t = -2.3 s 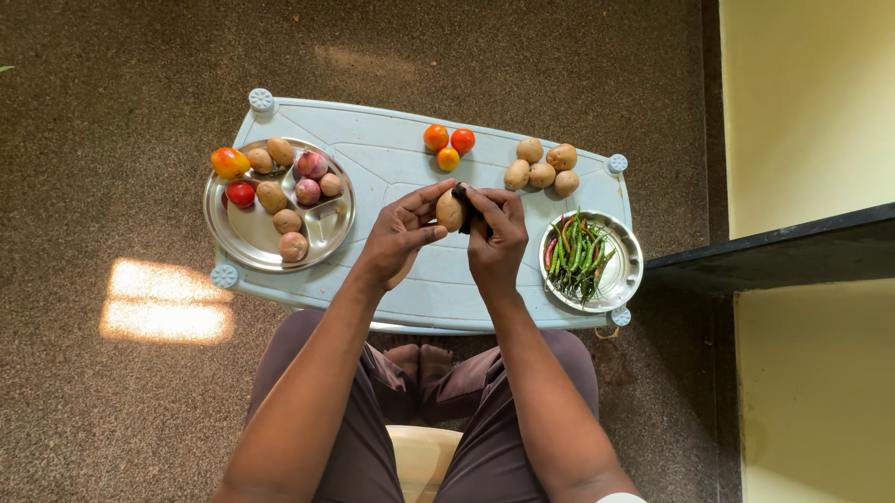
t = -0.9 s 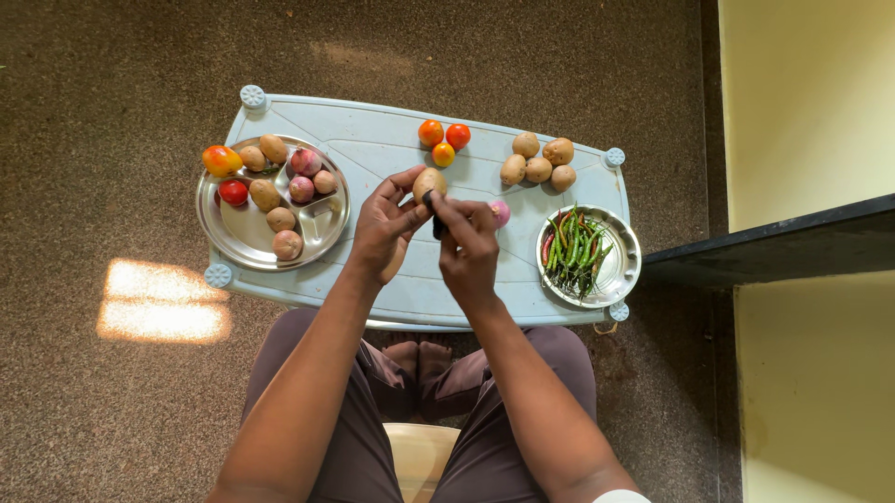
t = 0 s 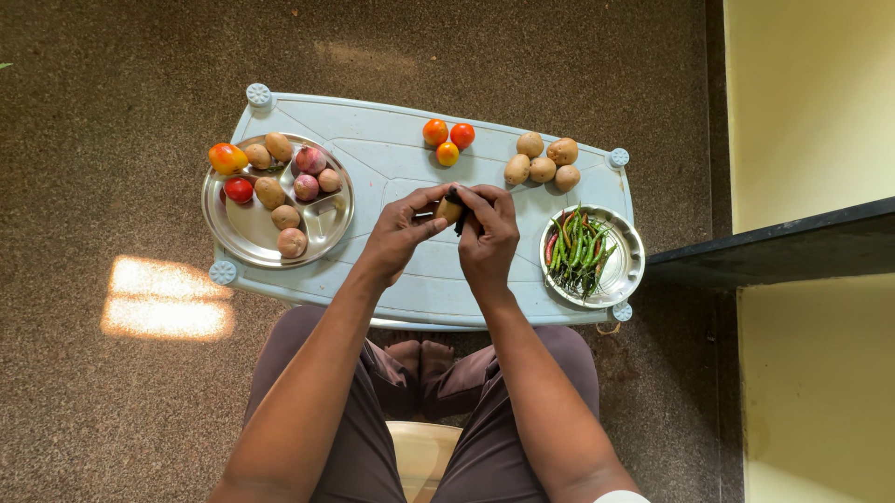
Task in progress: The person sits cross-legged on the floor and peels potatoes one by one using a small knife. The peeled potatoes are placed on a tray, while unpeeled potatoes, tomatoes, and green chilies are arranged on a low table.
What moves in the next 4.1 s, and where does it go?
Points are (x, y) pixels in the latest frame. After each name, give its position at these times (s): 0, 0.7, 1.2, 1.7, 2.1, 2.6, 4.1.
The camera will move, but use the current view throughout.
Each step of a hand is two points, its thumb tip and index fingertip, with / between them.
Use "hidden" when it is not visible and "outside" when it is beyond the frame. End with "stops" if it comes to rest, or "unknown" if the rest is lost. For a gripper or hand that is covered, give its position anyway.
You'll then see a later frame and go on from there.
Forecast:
brown potato: (449, 210) (435, 187) (447, 205) (453, 214) (442, 203) (447, 205) (432, 190)
left hand: (448, 225)/(453, 186) (431, 202)/(436, 180) (442, 212)/(450, 189) (448, 228)/(455, 193) (439, 208)/(443, 189) (443, 220)/(446, 188) (436, 213)/(414, 164)
right hand: (472, 212)/(458, 185) (453, 218)/(442, 188) (470, 210)/(458, 180) (474, 210)/(457, 184) (465, 213)/(458, 180) (471, 212)/(460, 182) (443, 219)/(429, 204)

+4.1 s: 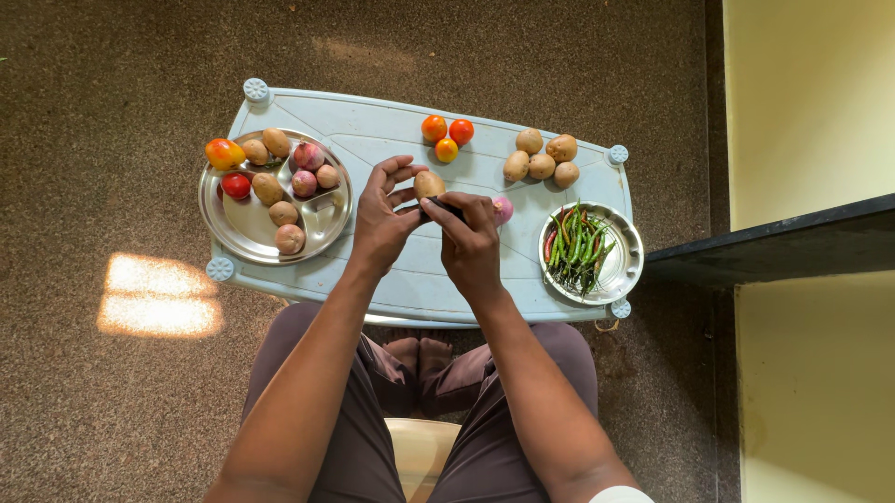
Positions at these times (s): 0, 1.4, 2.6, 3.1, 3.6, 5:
brown potato: (429, 186) (453, 207) (448, 196) (446, 192) (453, 203) (436, 194)
small black cloth: (441, 207) (466, 196) (460, 202) (458, 204) (470, 198) (446, 197)
left hand: (433, 208)/(410, 159) (449, 237)/(453, 175) (450, 221)/(451, 173) (451, 215)/(448, 179) (451, 227)/(457, 183) (437, 204)/(438, 175)
right hand: (441, 214)/(426, 199) (477, 203)/(468, 178) (464, 207)/(456, 183) (467, 208)/(457, 190) (476, 198)/(467, 179) (452, 207)/(440, 183)

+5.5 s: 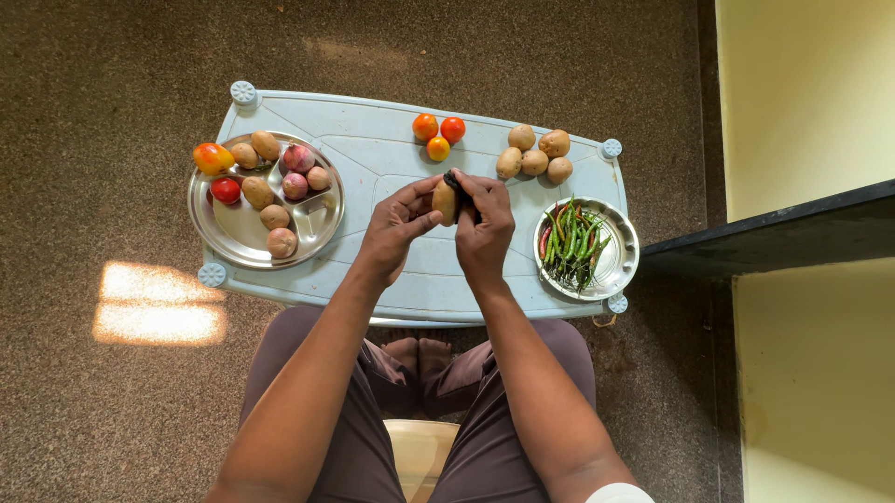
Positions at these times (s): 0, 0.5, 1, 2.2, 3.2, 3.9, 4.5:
brown potato: (443, 201) (427, 188) (444, 205) (429, 194) (449, 211) (438, 198) (432, 187)
small black cloth: (457, 194) (436, 203) (461, 200) (439, 200) (464, 204) (449, 200) (449, 204)
left hand: (442, 216)/(444, 179) (423, 199)/(426, 173) (438, 217)/(445, 183) (429, 204)/(429, 180) (447, 236)/(441, 174) (439, 225)/(430, 171) (430, 212)/(429, 161)
right hand: (466, 201)/(455, 171) (444, 208)/(432, 185) (471, 201)/(455, 175) (445, 209)/(435, 179) (466, 198)/(452, 179) (453, 208)/(437, 187) (458, 207)/(450, 174)

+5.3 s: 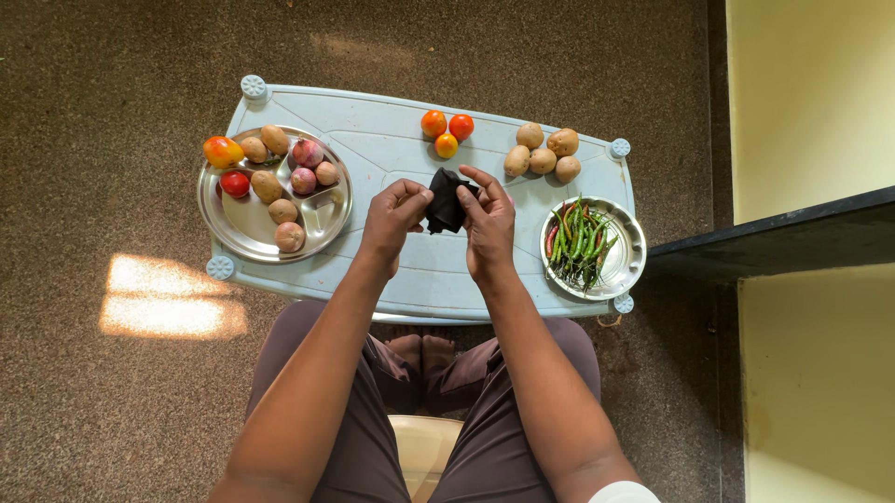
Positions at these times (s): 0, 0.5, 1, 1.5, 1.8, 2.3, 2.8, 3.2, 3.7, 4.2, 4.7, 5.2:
brown potato: (420, 199) (409, 208) (405, 196) (436, 205) (437, 193) (433, 186) (439, 191) (437, 187) (450, 199) (436, 186) (448, 202) (443, 192)
small black cloth: (446, 201) (445, 198) (445, 198) (468, 192) (473, 190) (445, 197) (453, 194) (445, 191) (464, 191) (452, 200) (464, 198) (461, 192)
left hand: (429, 192)/(429, 197) (442, 210)/(434, 204) (433, 200)/(428, 183) (428, 212)/(447, 180) (442, 215)/(439, 172) (440, 211)/(433, 164) (448, 216)/(440, 169) (443, 212)/(439, 167) (453, 218)/(453, 175) (441, 209)/(437, 170) (451, 229)/(448, 165) (441, 209)/(445, 165)
right hand: (461, 189)/(461, 170) (454, 196)/(450, 172) (457, 201)/(457, 194) (469, 184)/(473, 169) (468, 185)/(472, 168) (453, 203)/(447, 180) (463, 205)/(452, 179) (455, 208)/(442, 185) (473, 201)/(461, 173) (454, 216)/(436, 194) (474, 198)/(455, 175) (469, 201)/(461, 168)

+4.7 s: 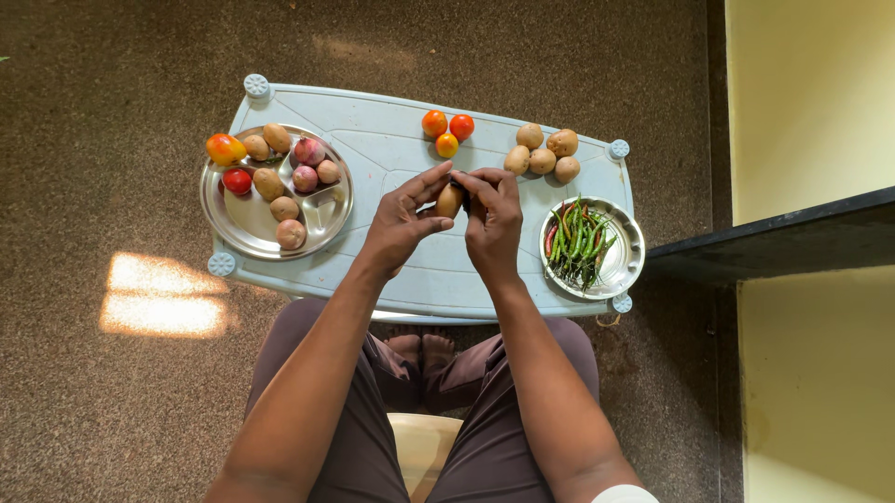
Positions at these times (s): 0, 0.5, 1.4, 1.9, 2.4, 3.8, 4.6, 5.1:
brown potato: (449, 200) (444, 189) (431, 183) (439, 193) (437, 184) (444, 192) (446, 192) (435, 184)
small black cloth: (464, 196) (462, 189) (443, 192) (458, 196) (455, 194) (458, 195) (462, 203) (453, 200)
left hand: (451, 226)/(448, 163) (442, 206)/(445, 162) (434, 202)/(430, 165) (428, 196)/(436, 166) (425, 184)/(436, 171) (438, 201)/(447, 173) (448, 211)/(442, 167) (442, 205)/(436, 160)
right hand: (474, 196)/(456, 172) (470, 198)/(462, 166) (447, 206)/(433, 183) (467, 200)/(455, 171) (463, 204)/(454, 176) (463, 204)/(449, 179) (467, 200)/(458, 173) (460, 204)/(453, 176)

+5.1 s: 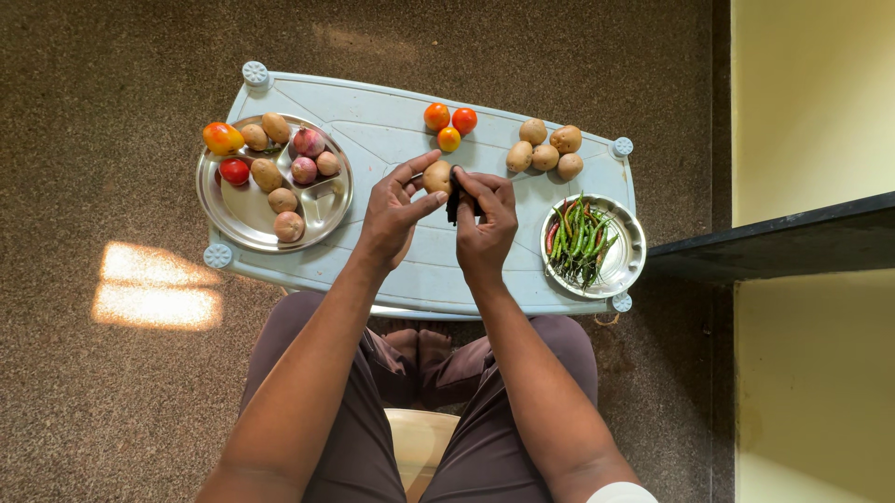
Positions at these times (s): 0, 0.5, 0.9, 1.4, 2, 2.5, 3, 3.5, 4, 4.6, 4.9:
brown potato: (438, 179) (436, 176) (447, 180) (444, 178) (443, 182) (454, 191) (459, 184) (456, 186) (446, 177) (427, 175) (427, 178)
small black cloth: (456, 196) (448, 189) (463, 193) (455, 200) (454, 183) (469, 190) (476, 171) (473, 171) (459, 182) (442, 196) (439, 184)
left hand: (444, 200)/(439, 154) (444, 207)/(437, 148) (455, 213)/(444, 153) (448, 201)/(438, 155) (448, 214)/(446, 155) (449, 219)/(454, 164) (445, 196)/(453, 154) (449, 200)/(458, 156) (437, 193)/(440, 152) (432, 191)/(411, 162) (426, 186)/(427, 164)
right hand: (463, 199)/(456, 170) (456, 200)/(440, 179) (471, 188)/(461, 165) (459, 191)/(459, 170) (465, 200)/(447, 175) (481, 185)/(468, 164) (481, 191)/(475, 159) (478, 191)/(470, 162) (465, 197)/(459, 167) (450, 205)/(444, 178) (448, 202)/(437, 181)

